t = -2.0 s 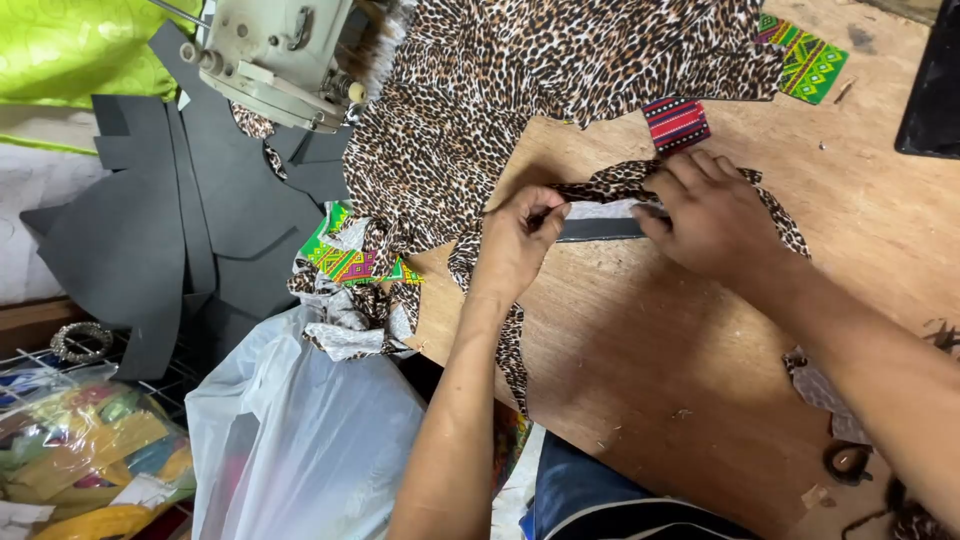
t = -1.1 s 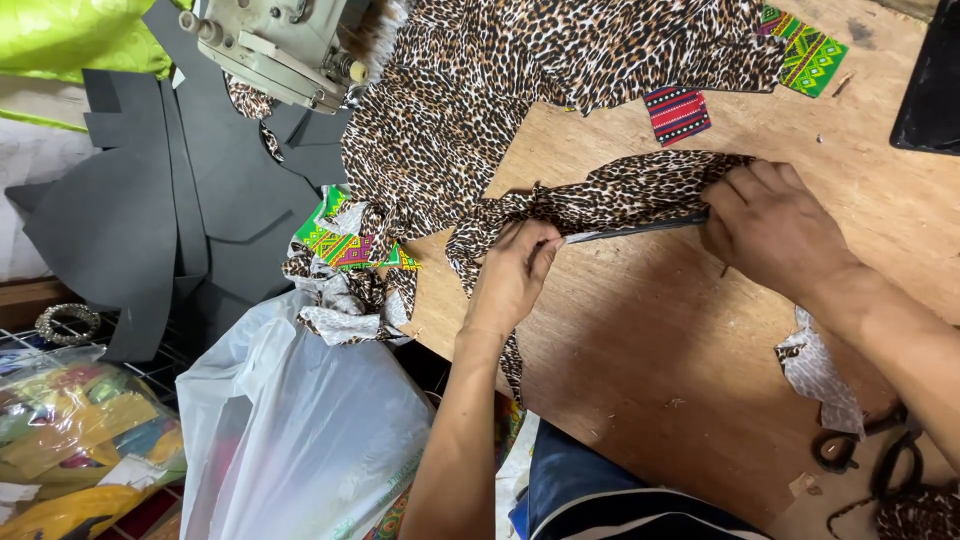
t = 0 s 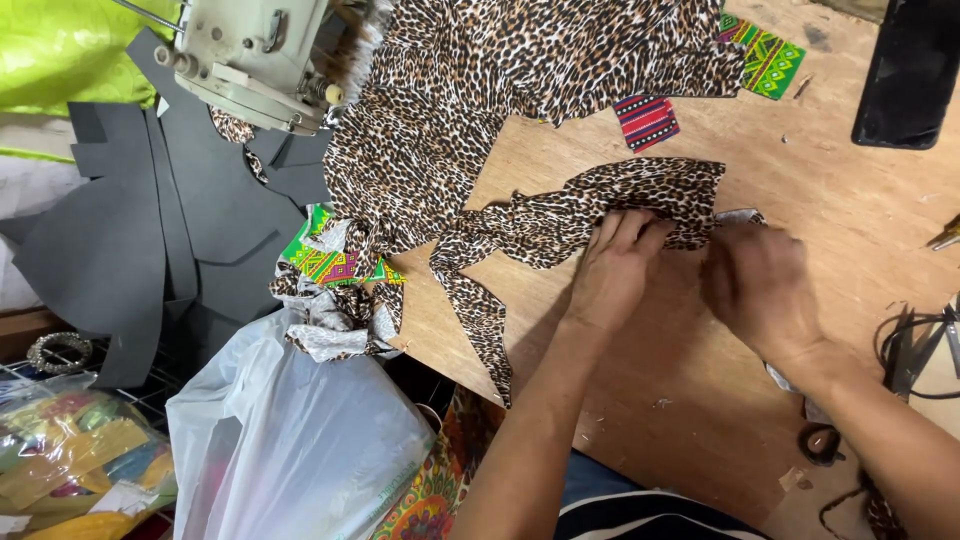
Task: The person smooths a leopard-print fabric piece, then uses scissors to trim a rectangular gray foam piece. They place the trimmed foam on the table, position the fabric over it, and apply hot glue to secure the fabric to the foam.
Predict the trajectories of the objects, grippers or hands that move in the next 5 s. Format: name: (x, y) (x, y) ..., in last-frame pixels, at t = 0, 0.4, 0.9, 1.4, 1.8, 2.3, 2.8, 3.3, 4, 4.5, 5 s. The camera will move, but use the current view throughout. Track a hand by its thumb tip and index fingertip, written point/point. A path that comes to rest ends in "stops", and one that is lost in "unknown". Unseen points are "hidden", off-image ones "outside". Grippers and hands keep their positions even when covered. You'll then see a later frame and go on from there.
left hand: (647, 248)/(671, 222) (653, 249)/(679, 220) (671, 236)/(694, 210) (702, 252)/(705, 203) (562, 249)/(547, 237) (526, 270)/(527, 274) (567, 280)/(554, 261) (555, 273)/(545, 269) (587, 266)/(558, 226) (585, 276)/(556, 230) (558, 248)/(535, 200)
right hand: (720, 259)/(720, 269) (747, 250)/(741, 241) (746, 243)/(753, 254) (723, 226)/(728, 227) (725, 229)/(731, 236) (723, 228)/(734, 246) (731, 231)/(734, 238) (736, 242)/(734, 241) (668, 266)/(706, 206) (643, 258)/(667, 198) (620, 246)/(646, 182)

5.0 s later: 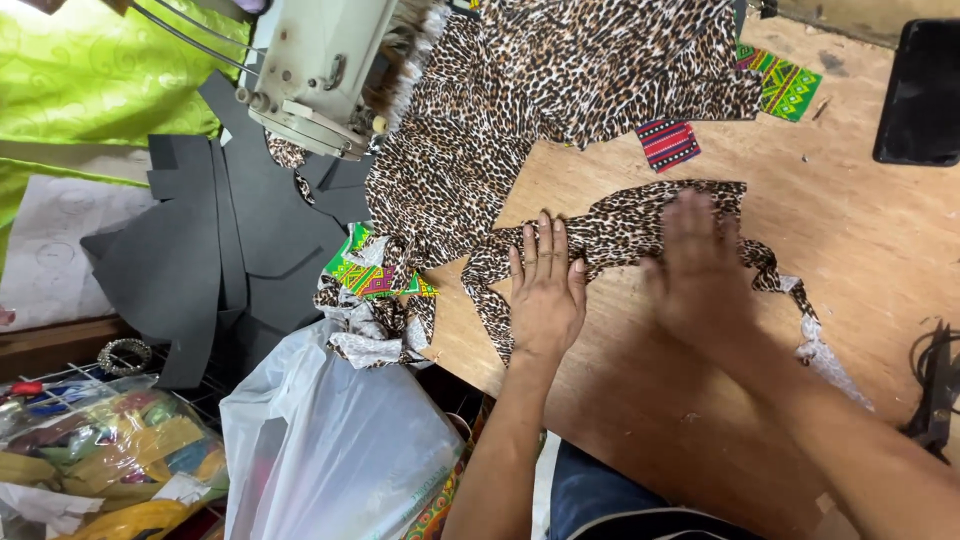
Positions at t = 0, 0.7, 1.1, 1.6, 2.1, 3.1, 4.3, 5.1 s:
leopard-print fabric piece with ragged tails: (621, 229) (622, 223) (627, 230) (645, 233) (645, 233) (645, 233) (640, 236) (707, 316)
large black scissors: (933, 405) (933, 405) (933, 405) (933, 405) (933, 405) (933, 405) (933, 405) (930, 436)
left hand: (583, 264)/(561, 220) (559, 266)/(545, 225) (549, 270)/(542, 228) (685, 413)/(696, 390) (754, 471)/(727, 494) (683, 281)/(640, 222) (645, 265)/(594, 195) (664, 408)/(659, 380)
right hand: (644, 263)/(668, 202) (582, 303)/(598, 245) (676, 294)/(693, 229) (847, 496)/(861, 470) outside/(826, 507) outside (885, 468)/(921, 475) (883, 486)/(892, 515)

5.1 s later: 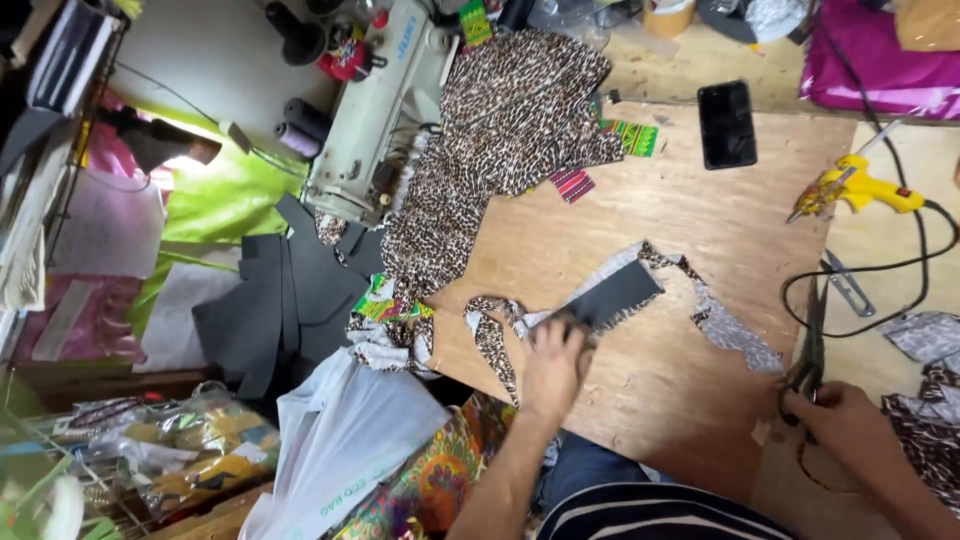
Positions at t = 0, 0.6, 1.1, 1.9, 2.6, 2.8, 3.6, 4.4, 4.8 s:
leopard-print fabric piece with ragged tails: (600, 276) (589, 287) (570, 276) (583, 303) (577, 295) (575, 285) (582, 255) (591, 260) (594, 262)
rectangular gray foam piece: (603, 301) (593, 310) (575, 296) (578, 320) (578, 311) (576, 297) (578, 280) (590, 292) (593, 294)
large black scissors: (811, 351) (796, 466) (753, 437) (725, 433) (685, 402) (693, 397) (695, 384) (705, 382) (710, 383)
left hand: (590, 352)/(583, 333) (573, 334)/(595, 343) (584, 313)/(586, 318) (598, 343)/(598, 349) (586, 304)/(599, 317) (600, 291)/(599, 294) (606, 286)/(598, 268) (623, 298)/(609, 268) (627, 301)/(617, 273)
right hand: (784, 396)/(805, 424) (804, 520)/(839, 522) (756, 473)/(769, 461) (744, 427)/(744, 471) (687, 419)/(694, 449) (705, 413)/(689, 432) (711, 434)/(672, 416) (705, 442)/(685, 423) (726, 432)/(693, 431)

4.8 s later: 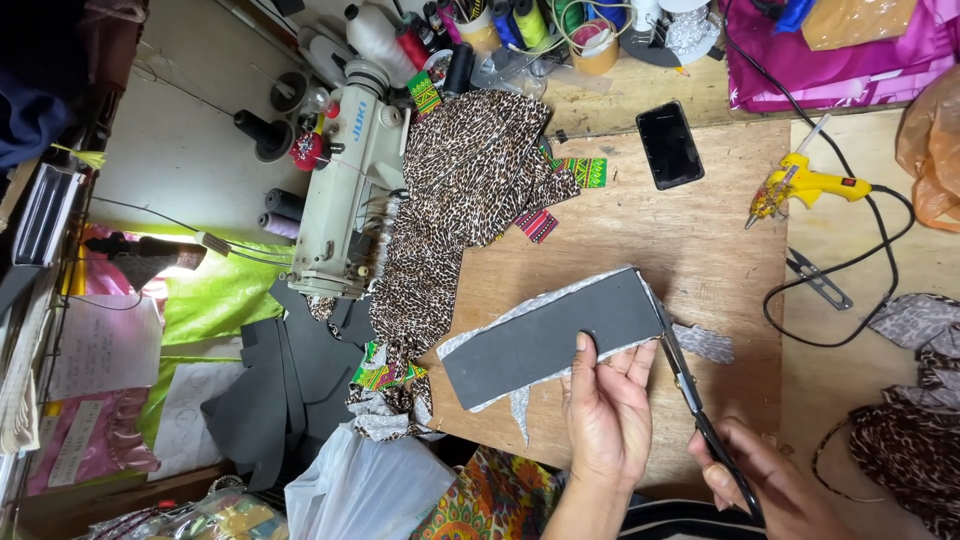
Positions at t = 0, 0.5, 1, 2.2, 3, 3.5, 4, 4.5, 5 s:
leopard-print fabric piece with ragged tails: (546, 307) (556, 310) (582, 317) (549, 264) (556, 282) (552, 285) (555, 286) (597, 310) (606, 312)
rectangular gray foam piece: (552, 337) (563, 340) (584, 353) (534, 284) (540, 306) (536, 307) (540, 313) (581, 337) (591, 343)
large black scissors: (694, 405) (705, 409) (713, 405) (698, 436) (687, 433) (687, 428) (684, 430) (700, 430) (705, 431)
left hand: (582, 341)/(574, 312) (591, 347)/(592, 323) (612, 361)/(604, 328) (543, 312)/(535, 291) (558, 344)/(550, 324) (559, 347)/(549, 325) (562, 353)/(553, 332) (599, 381)/(595, 362) (607, 388)/(602, 370)
right hand: (719, 455)/(688, 458) (718, 472)/(694, 460) (719, 461)/(700, 452) (757, 499)/(707, 505) (728, 498)/(696, 494) (725, 497)/(701, 491) (721, 508)/(700, 503) (735, 487)/(697, 479) (730, 491)/(704, 483)

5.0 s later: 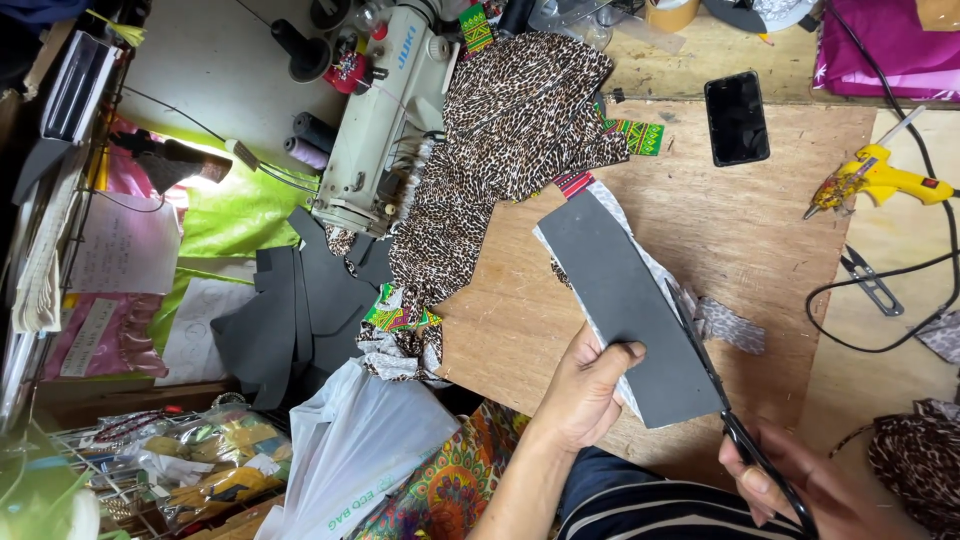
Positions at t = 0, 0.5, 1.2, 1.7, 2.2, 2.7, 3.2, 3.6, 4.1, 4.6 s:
leopard-print fabric piece with ragged tails: (653, 278) (646, 291) (610, 321) (578, 313) (678, 369) (624, 268) (659, 275) (661, 278) (664, 281) (671, 287)
rectangular gray foam piece: (630, 307) (628, 324) (592, 347) (551, 333) (634, 418) (603, 299) (629, 312) (639, 319) (647, 333) (649, 341)
large black scissors: (726, 413) (728, 415) (708, 431) (756, 448) (791, 242) (759, 381) (733, 395) (715, 405) (722, 414) (722, 405)
left hand: (639, 355)/(638, 336) (592, 300)/(570, 292) (573, 301)/(574, 288) (543, 287)/(544, 275) (639, 364)/(649, 346) (571, 256)/(573, 249) (594, 260)/(594, 238) (605, 273)/(605, 239) (614, 287)/(612, 252) (614, 290)/(618, 254)
right hand: (743, 473)/(715, 463) (741, 475)/(735, 484) (725, 459)/(699, 470) (834, 469)/(784, 458) (713, 299)/(737, 285) (796, 442)/(744, 426) unknown

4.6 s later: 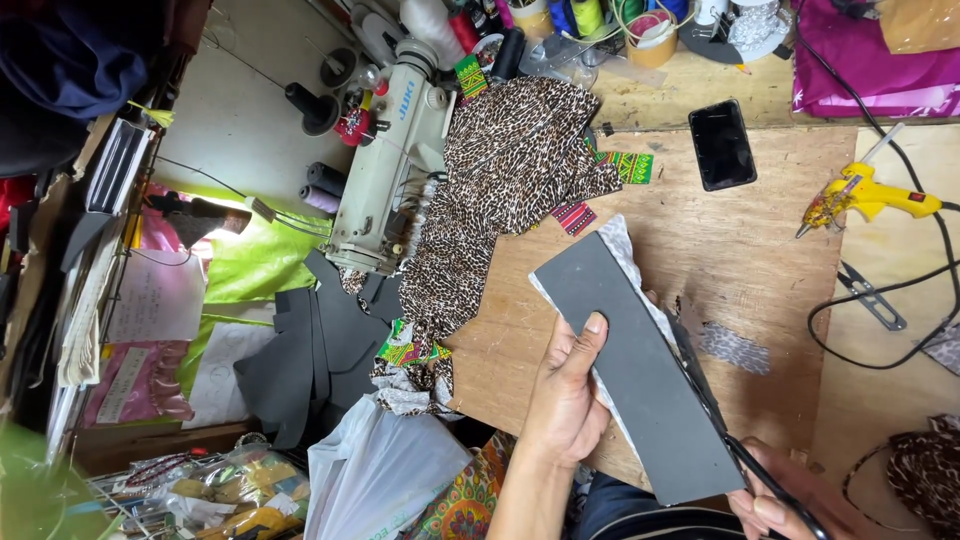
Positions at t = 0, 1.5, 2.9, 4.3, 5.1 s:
leopard-print fabric piece with ragged tails: (655, 315) (655, 319) (685, 334) (653, 313) (644, 311)
rectangular gray foam piece: (639, 368) (638, 374) (679, 422) (674, 446) (679, 449)
left hand: (601, 320)/(605, 285) (602, 327)/(603, 293) (644, 369)/(640, 334) (619, 360)/(632, 339) (632, 360)/(643, 335)
right hand: (764, 495)/(731, 474) (746, 504)/(731, 481) (742, 480)/(705, 443) (748, 498)/(732, 439) (736, 480)/(719, 433)

